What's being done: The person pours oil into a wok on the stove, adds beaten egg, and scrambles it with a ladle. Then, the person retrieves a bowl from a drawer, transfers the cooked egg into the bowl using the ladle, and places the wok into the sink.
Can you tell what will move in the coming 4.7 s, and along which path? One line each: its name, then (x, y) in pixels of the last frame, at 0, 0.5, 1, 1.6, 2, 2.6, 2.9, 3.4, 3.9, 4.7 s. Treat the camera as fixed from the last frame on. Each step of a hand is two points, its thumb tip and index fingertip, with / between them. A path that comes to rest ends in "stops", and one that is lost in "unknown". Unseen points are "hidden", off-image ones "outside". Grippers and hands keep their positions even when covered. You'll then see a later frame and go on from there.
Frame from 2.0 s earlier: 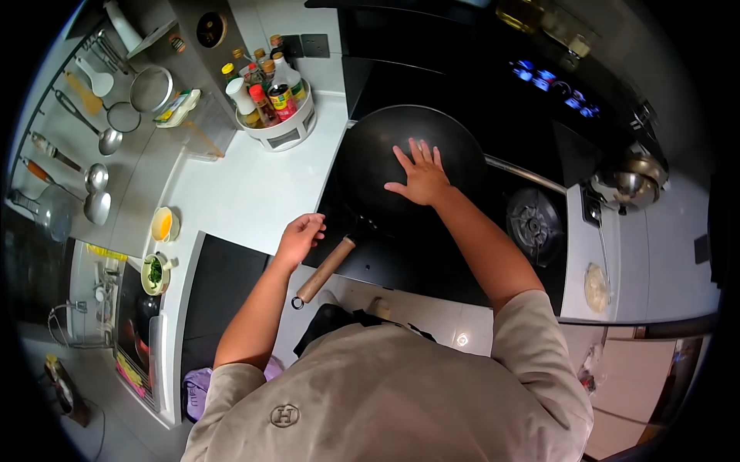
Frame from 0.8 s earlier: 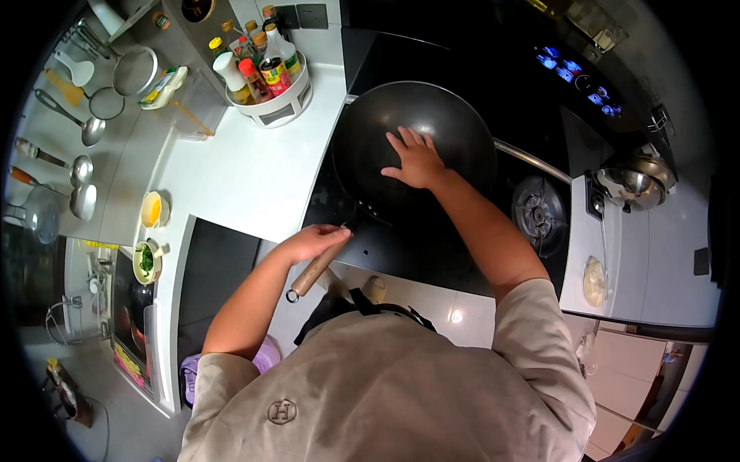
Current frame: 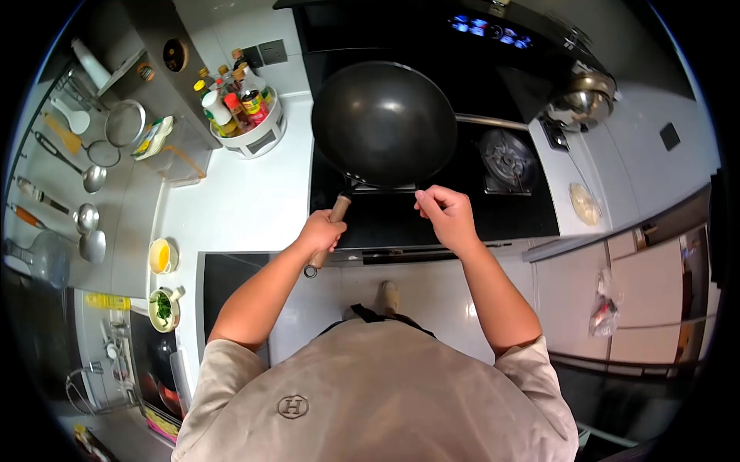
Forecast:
black wok with wooden handle: (384, 125) (380, 117) (373, 114) (386, 126) stops
left hand: (346, 225)/(340, 225) (343, 230)/(340, 230) (336, 227)/(334, 224) (350, 221)/(347, 220) (326, 178)/(329, 183) (309, 165)/(316, 169) (309, 171)/(316, 174) (307, 176)/(313, 179) (312, 179)/(319, 181) (312, 180)/(319, 182)
right hand: (416, 194)/(419, 208) (416, 219)/(416, 232) (427, 190)/(429, 202) (427, 155)/(431, 166) (387, 133)/(390, 97) (360, 137)/(368, 111) unknown

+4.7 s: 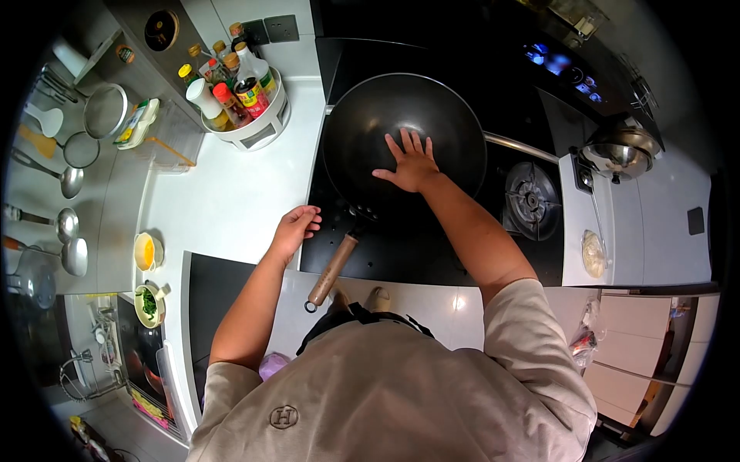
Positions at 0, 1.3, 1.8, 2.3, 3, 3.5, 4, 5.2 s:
black wok with wooden handle: (404, 144) (404, 144) (404, 144) (404, 144) (411, 151) (398, 141) (375, 136) (406, 156)
left hand: (311, 210)/(319, 211) (313, 195)/(321, 196) (314, 199)/(321, 200) (310, 202)/(318, 202) (351, 254)/(340, 253) (347, 282)/(345, 280) (299, 275)/(295, 277) (318, 217)/(320, 221)

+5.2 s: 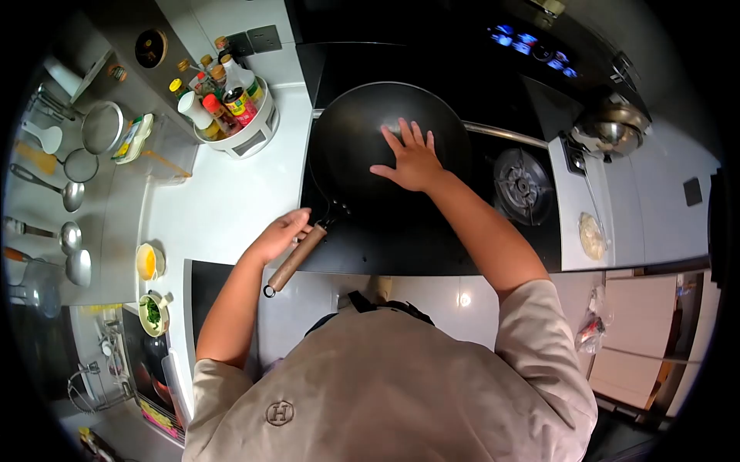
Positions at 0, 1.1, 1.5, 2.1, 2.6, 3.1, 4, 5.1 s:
glass oil dispenser with white lid: hidden outside outside outside (540, 32) (459, 193) (450, 179) (439, 156)
left hand: (306, 213)/(310, 217) (342, 124)/(345, 112) unknown
right hand: (375, 170)/(386, 129) (402, 115)/(408, 88) unknown

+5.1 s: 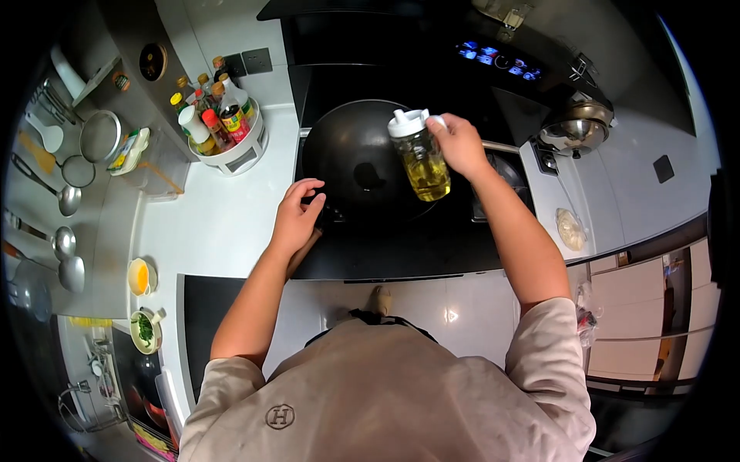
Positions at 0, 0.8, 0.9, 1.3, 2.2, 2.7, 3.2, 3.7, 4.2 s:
black wok with wooden handle: (370, 161) (370, 161) (370, 161) (370, 161) (374, 158) (382, 150) (376, 177) (383, 156) (395, 188)
glass oil dispenser with white lid: (420, 157) outside outside outside hidden hidden hidden hidden hidden
left hand: (323, 196)/(322, 186) (491, 26)/(498, 5) (494, 22)/(498, 1) (460, 46)/(459, 28) (330, 258)/(322, 256) (340, 279)/(337, 275) (318, 276)/(313, 274) (343, 286)/(339, 281) (331, 276)/(325, 274)
right hand: (427, 124)/(431, 133) outside outside outside (445, 264)/(440, 261) (470, 264)/(464, 262) (485, 252)/(477, 249) (489, 243)/(482, 241) (494, 248)/(487, 244)

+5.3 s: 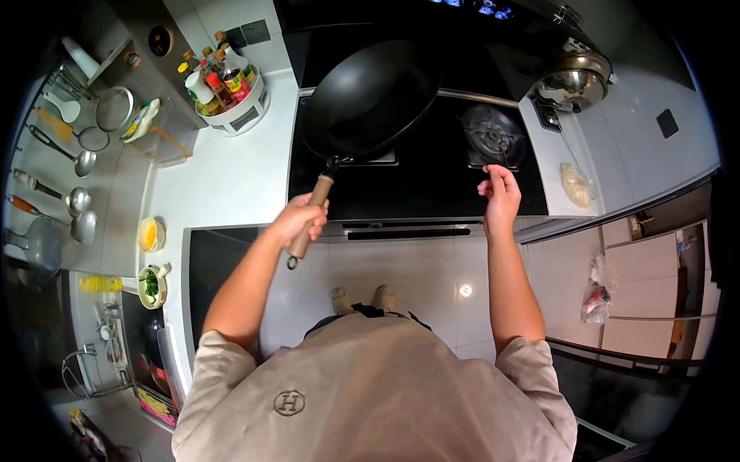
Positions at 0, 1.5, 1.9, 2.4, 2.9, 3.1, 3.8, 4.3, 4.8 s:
small white two-handled egg bowl: (150, 234) (150, 234) (150, 234) (150, 234) (150, 234) (150, 235) (168, 185) (355, 86) (400, 93)
left hand: (325, 210)/(325, 205) (333, 204)/(332, 202) (342, 200)/(340, 201) (224, 220)/(215, 215) (136, 273)/(134, 270) (132, 280)/(132, 276) (148, 217)/(149, 210) (265, 150)/(266, 140) (284, 142)/(284, 134)
right hand: (495, 170)/(488, 167) (486, 177)/(479, 175) (411, 167)/(408, 165) (234, 203)/(232, 194) (151, 247)/(159, 248) (153, 242)/(159, 250) (176, 191)/(177, 202) (371, 98)/(366, 110) (408, 96)/(411, 109)

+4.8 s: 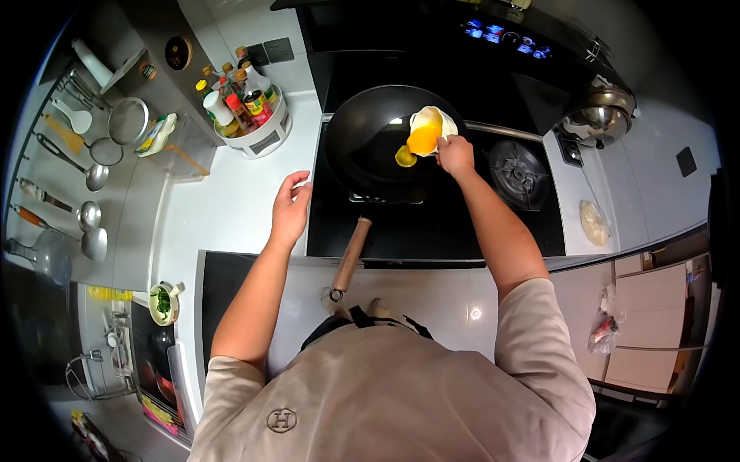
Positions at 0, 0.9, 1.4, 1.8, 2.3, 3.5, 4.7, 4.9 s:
small white two-handled egg bowl: (430, 132) (406, 99) (423, 90) (428, 67) (424, 110) (225, 199) (168, 395) (181, 398)
left hand: (309, 186)/(309, 176) (311, 171)/(312, 162) (309, 180)/(309, 171) (306, 181)/(305, 173) (316, 182)/(315, 173) (190, 276)/(189, 267) (165, 429)/(166, 427) (164, 427)/(165, 425)
right hand: (439, 137)/(441, 150) (422, 131)/(432, 134) (440, 124)/(449, 128) (443, 107)/(454, 111) (444, 124)/(440, 135) (244, 210)/(243, 223) (162, 391)/(167, 389) (176, 395)/(178, 390)

